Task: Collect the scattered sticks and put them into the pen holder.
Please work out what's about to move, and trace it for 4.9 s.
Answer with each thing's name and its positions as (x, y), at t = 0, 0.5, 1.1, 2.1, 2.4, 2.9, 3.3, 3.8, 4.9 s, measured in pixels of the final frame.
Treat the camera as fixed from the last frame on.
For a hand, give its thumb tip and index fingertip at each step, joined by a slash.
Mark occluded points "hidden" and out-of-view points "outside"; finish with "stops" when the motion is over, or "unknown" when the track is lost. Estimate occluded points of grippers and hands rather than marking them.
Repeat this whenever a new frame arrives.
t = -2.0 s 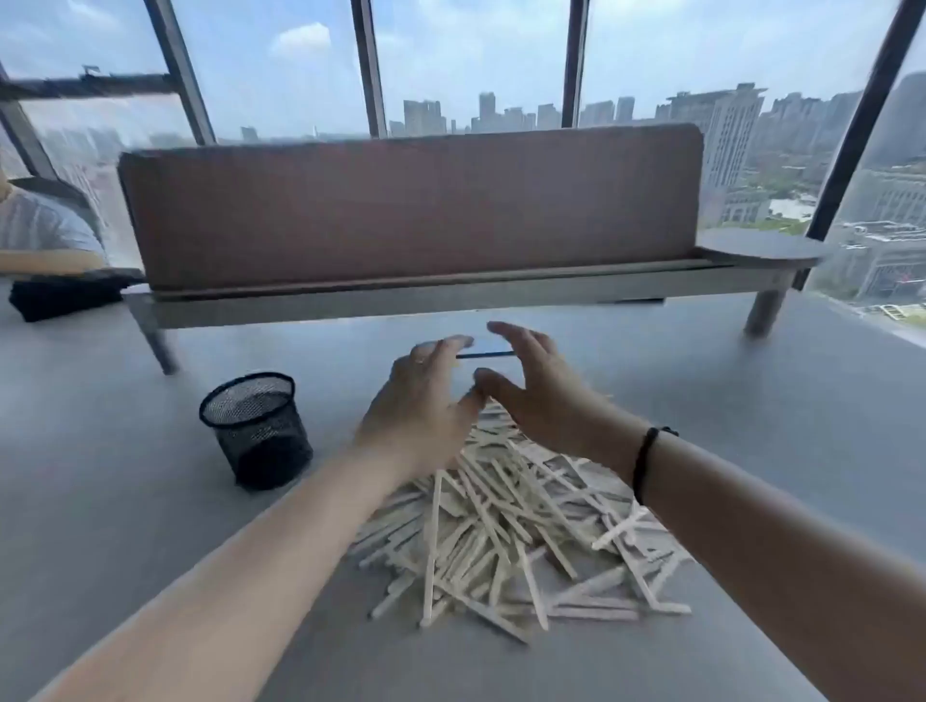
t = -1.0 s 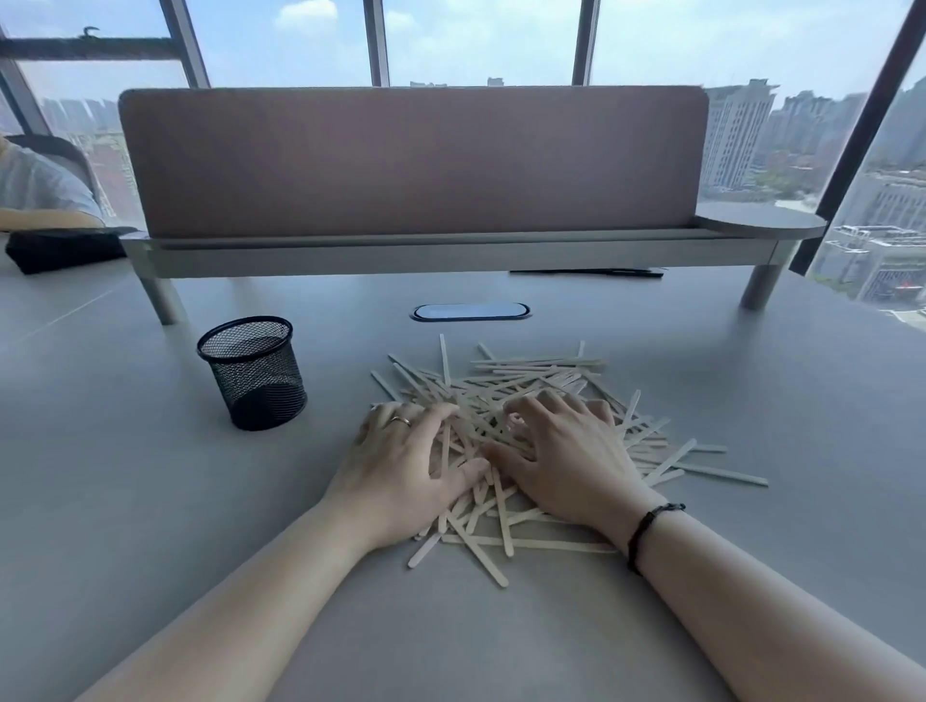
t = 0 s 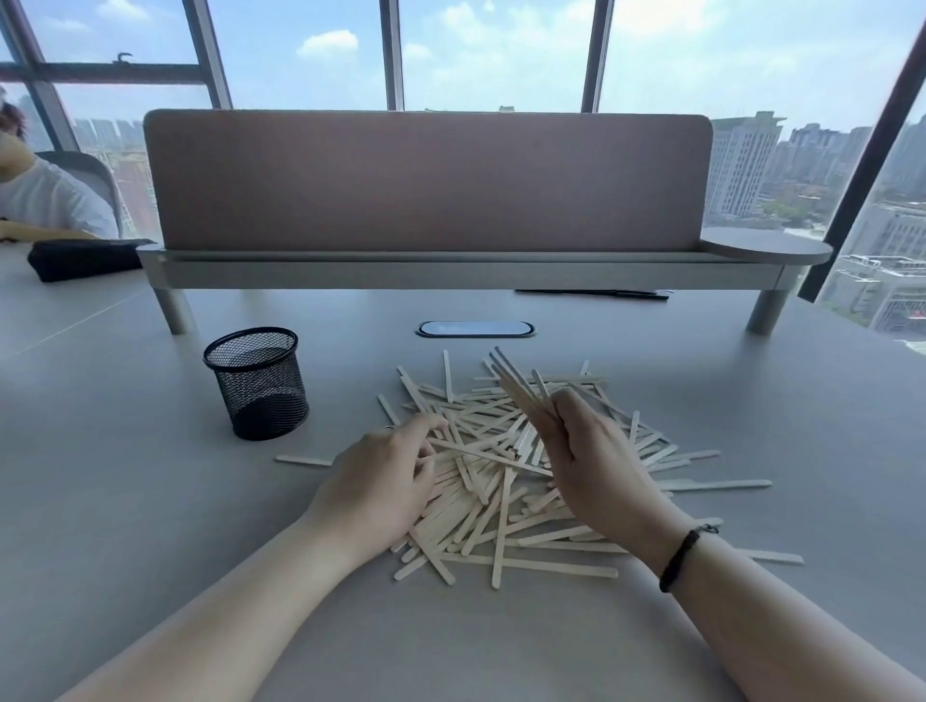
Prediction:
bunch of wooden sticks: (535, 404) (530, 403) (554, 388) (243, 227) (240, 331) hidden hidden hidden hidden
bunch of wooden sticks: hidden hidden (385, 501) (155, 400) (159, 412) (193, 408) (264, 401) (248, 410) (328, 453)
single wooden stick: hidden hidden hidden hidden hidden hidden (307, 571) (331, 615) (325, 554)
left hand: (432, 454)/(450, 417) (396, 450)/(418, 443) (422, 407)/(353, 467) (53, 342)/(158, 398) (58, 363)/(149, 407) (161, 352)/(207, 379) (223, 355)/(278, 419) (274, 348)/(270, 428) (354, 473)/(351, 481)
right hand: (536, 411)/(561, 439) (518, 424)/(561, 451) (538, 400)/(569, 444) (203, 222)/(229, 273) (220, 269)/(246, 296) (125, 422)/(199, 378) (248, 386)/(288, 420) (299, 532)/(359, 505) (338, 531)/(347, 528)

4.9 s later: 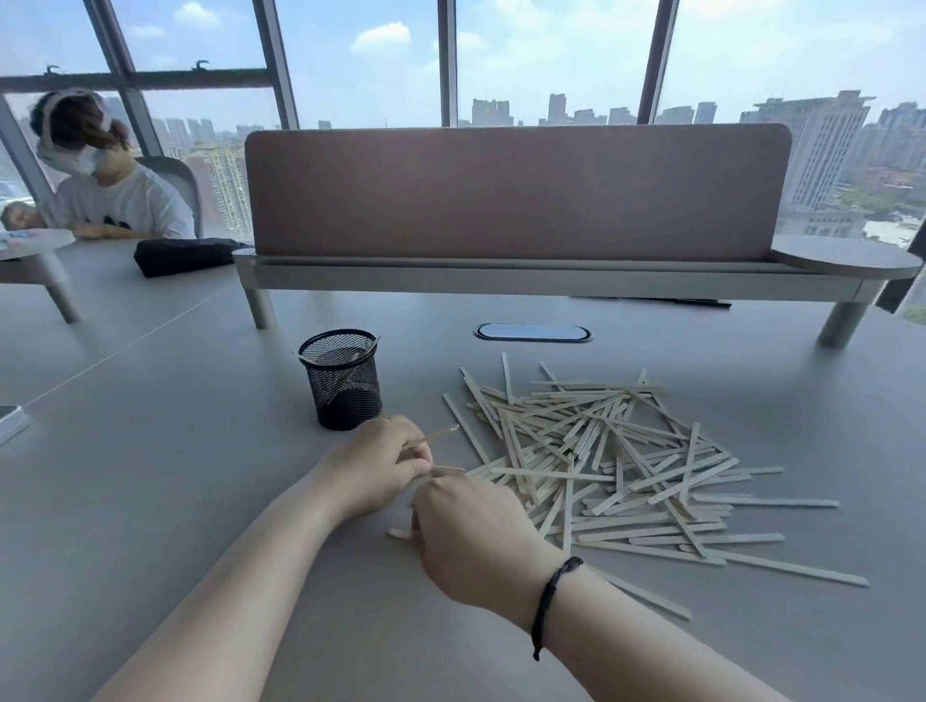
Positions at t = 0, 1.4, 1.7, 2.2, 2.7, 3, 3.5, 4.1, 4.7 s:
bunch of wooden sticks: (405, 446) (451, 464) (450, 462) (442, 464) (453, 470) (466, 474) (465, 471) (390, 368) (386, 414)
bunch of wooden sticks: hidden hidden hidden hidden hidden (563, 455) (546, 384) (587, 363) (529, 433)
left hand: (427, 465)/(425, 472) (511, 507)/(475, 476) (492, 503)/(476, 472) (486, 505)/(478, 470) (474, 473)/(470, 469) (449, 467)/(470, 455) (450, 464)/(465, 451) (417, 367)/(381, 434) (420, 377)/(394, 440)
right hand: (420, 516)/(427, 514) (502, 449)/(527, 436) (515, 443)/(532, 444) (535, 421)/(549, 431) (508, 447)/(536, 450) (521, 429)/(554, 454) (540, 382)/(571, 432) (542, 342)/(574, 420) (479, 391)/(532, 440)

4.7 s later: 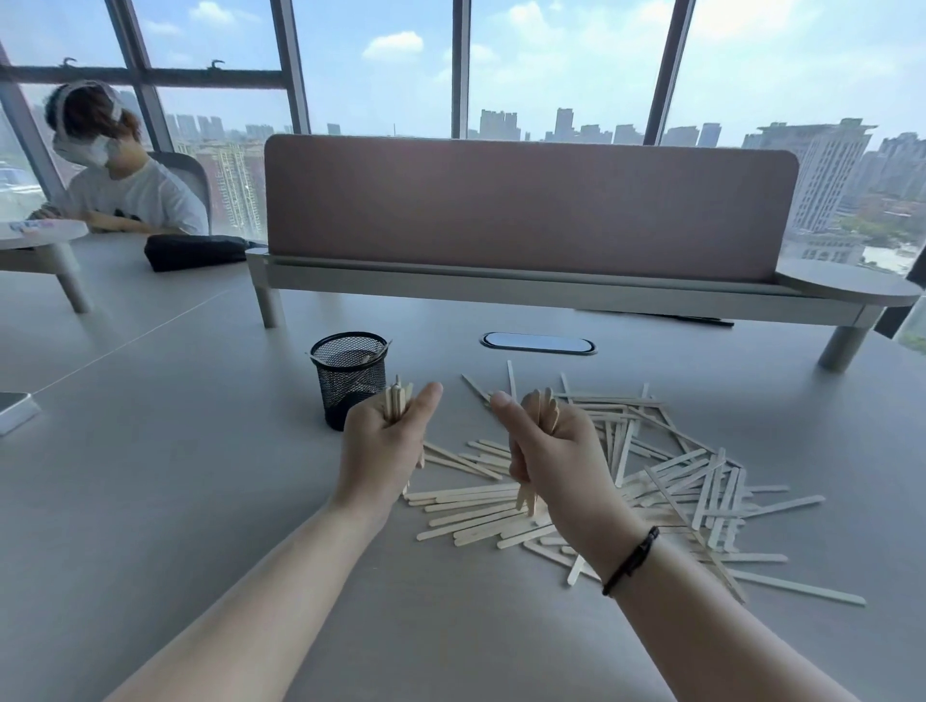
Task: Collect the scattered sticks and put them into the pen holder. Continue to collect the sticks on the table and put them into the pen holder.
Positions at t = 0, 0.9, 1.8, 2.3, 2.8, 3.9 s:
bunch of wooden sticks: (398, 417) (293, 395) (305, 364) (323, 281) (346, 340) hidden
bunch of wooden sticks: (538, 441) (394, 285) hidden hidden hidden hidden
left hand: (432, 383)/(403, 443) (317, 351)/(338, 396) (341, 379)/(336, 387) (355, 365)/(328, 357) (398, 381)/(382, 382) (538, 518)/(524, 442)
right hand: (492, 398)/(541, 449) (387, 220)/(394, 280) (278, 376)/(328, 371) (342, 212)/(365, 246) (456, 317)/(466, 317) (548, 422)/(555, 418)

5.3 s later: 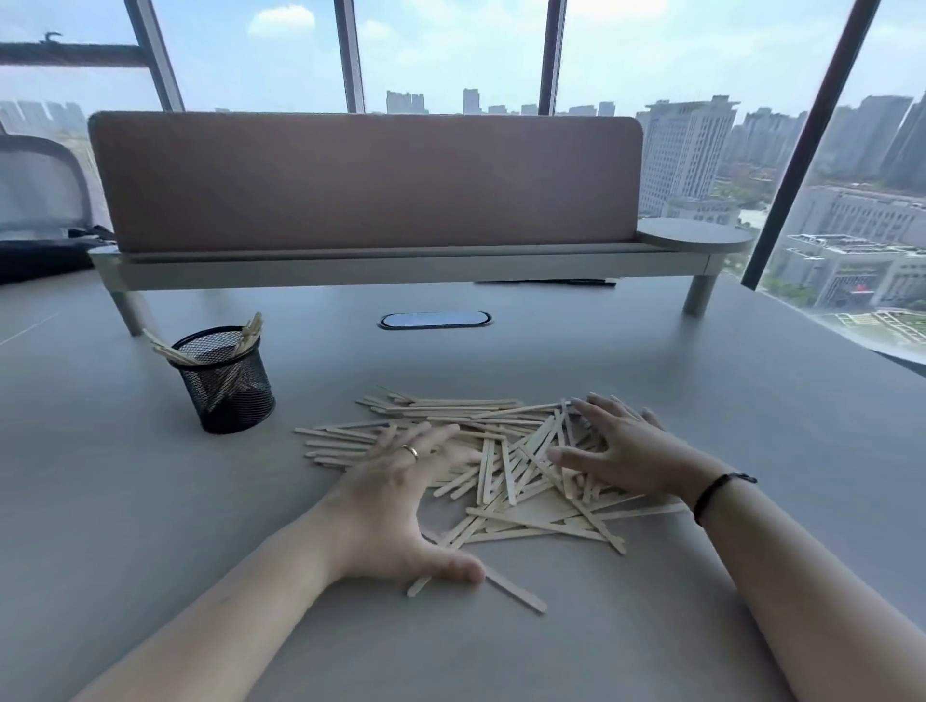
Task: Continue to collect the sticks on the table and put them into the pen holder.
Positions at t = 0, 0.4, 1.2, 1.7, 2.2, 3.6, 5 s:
bunch of wooden sticks: hidden hidden hidden hidden (364, 468) (358, 479) (387, 473)
left hand: (484, 572)/(486, 448) (447, 506)/(438, 453) (473, 520)/(453, 426) (448, 501)/(429, 427) (435, 474)/(415, 448) (414, 448)/(409, 441) (433, 472)/(410, 448)
right hand: (554, 454)/(567, 400) (510, 472)/(515, 396) (452, 437)/(480, 425) (453, 431)/(511, 448) (461, 426)/(527, 437) (466, 418)/(532, 440) (485, 402)/(541, 434)

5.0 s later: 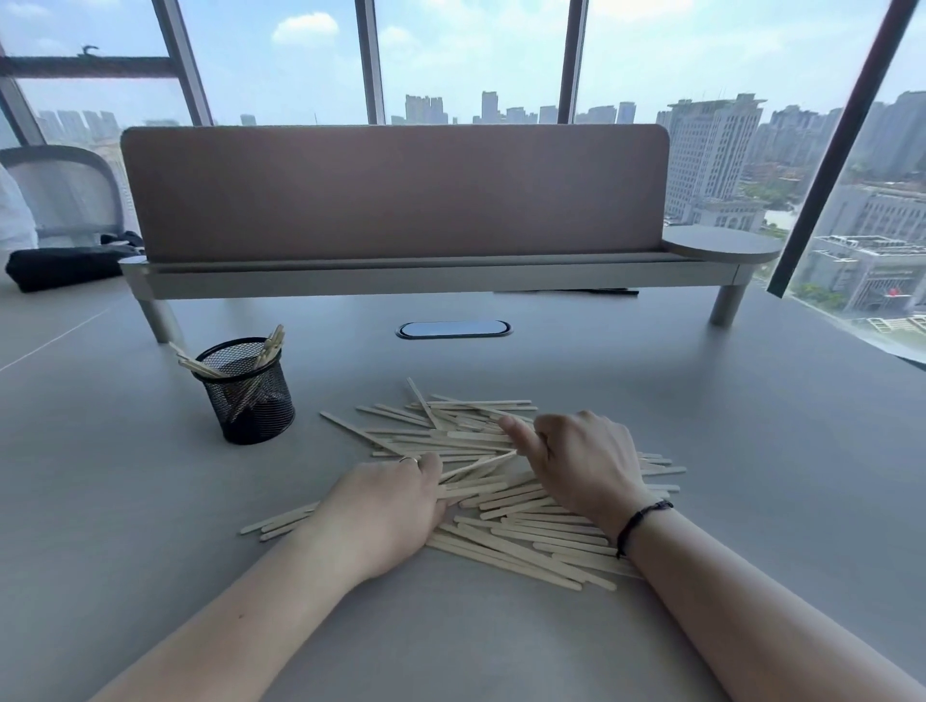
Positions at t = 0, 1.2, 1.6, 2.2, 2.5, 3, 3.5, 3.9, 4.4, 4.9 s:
bunch of wooden sticks: (528, 428) (464, 342) (471, 356) (444, 421) (436, 415) (382, 398) (208, 321) hidden hidden hidden
bunch of wooden sticks: (405, 489) (345, 384) (301, 383) (347, 427) (298, 419) (287, 407) (223, 398) (231, 394) (238, 348) (233, 351)
single wooden stick: hidden (284, 622) (329, 695) stops
left hand: (451, 490)/(428, 463) (376, 381)/(347, 428) (330, 363)/(321, 432) (381, 397)/(351, 456) (340, 383)/(307, 446) (320, 379)/(296, 448) (249, 376)/(224, 428) (259, 392)/(230, 435) (279, 379)/(266, 392) (268, 396)/(272, 396)
right hand: (506, 421)/(563, 453) (416, 338)/(457, 395) (428, 348)/(462, 395) (402, 382)/(437, 431) (399, 353)/(443, 407) (343, 324)/(381, 361) (172, 209)/(200, 256) (106, 272)/(185, 306) (190, 296)/(230, 312) (206, 287)/(239, 282)

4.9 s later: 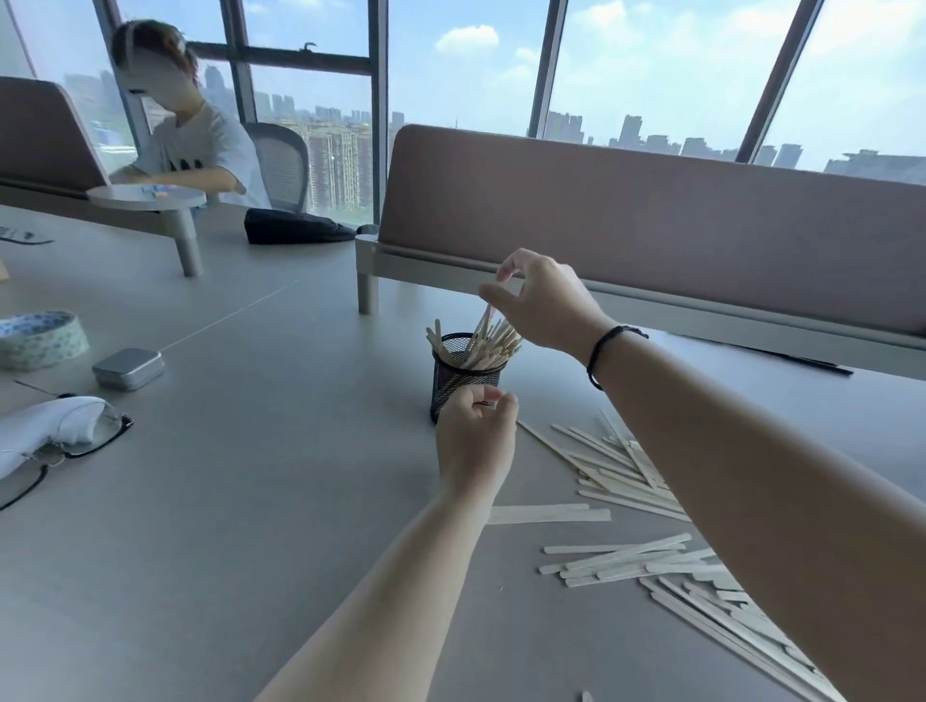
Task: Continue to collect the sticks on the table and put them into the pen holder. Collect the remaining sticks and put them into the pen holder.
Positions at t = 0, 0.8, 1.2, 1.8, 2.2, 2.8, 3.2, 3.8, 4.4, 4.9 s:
single wooden stick: outside outside outside (651, 616) hidden hidden hidden hidden hidden hidden
bunch of wooden sticks: hidden (743, 679) (743, 679) (789, 635) (759, 616) (726, 591) (713, 580) (731, 589) (721, 589) (699, 570)
bunch of wooden sticks: hidden outside outside (820, 641) (837, 655) (839, 648) (829, 646) (832, 609) (820, 597) (789, 558)
left hand: (508, 398)/(507, 398) (614, 501)/(604, 497) (585, 479)/(597, 474) (674, 571)/(640, 498) (638, 567)/(643, 499) (590, 535)/(630, 511) (633, 549)/(606, 472) (641, 566)/(613, 488) (647, 561)/(599, 500) (635, 526)/(601, 490)
right hand: (481, 284)/(501, 283) (639, 599)/(630, 534) (569, 700)/(590, 583) (676, 535)/(698, 474) (748, 597)/(740, 475) (747, 605)/(725, 519) (754, 656)/(748, 523) (778, 610)/(759, 550) (775, 595)/(776, 576) (744, 547)/(740, 537)

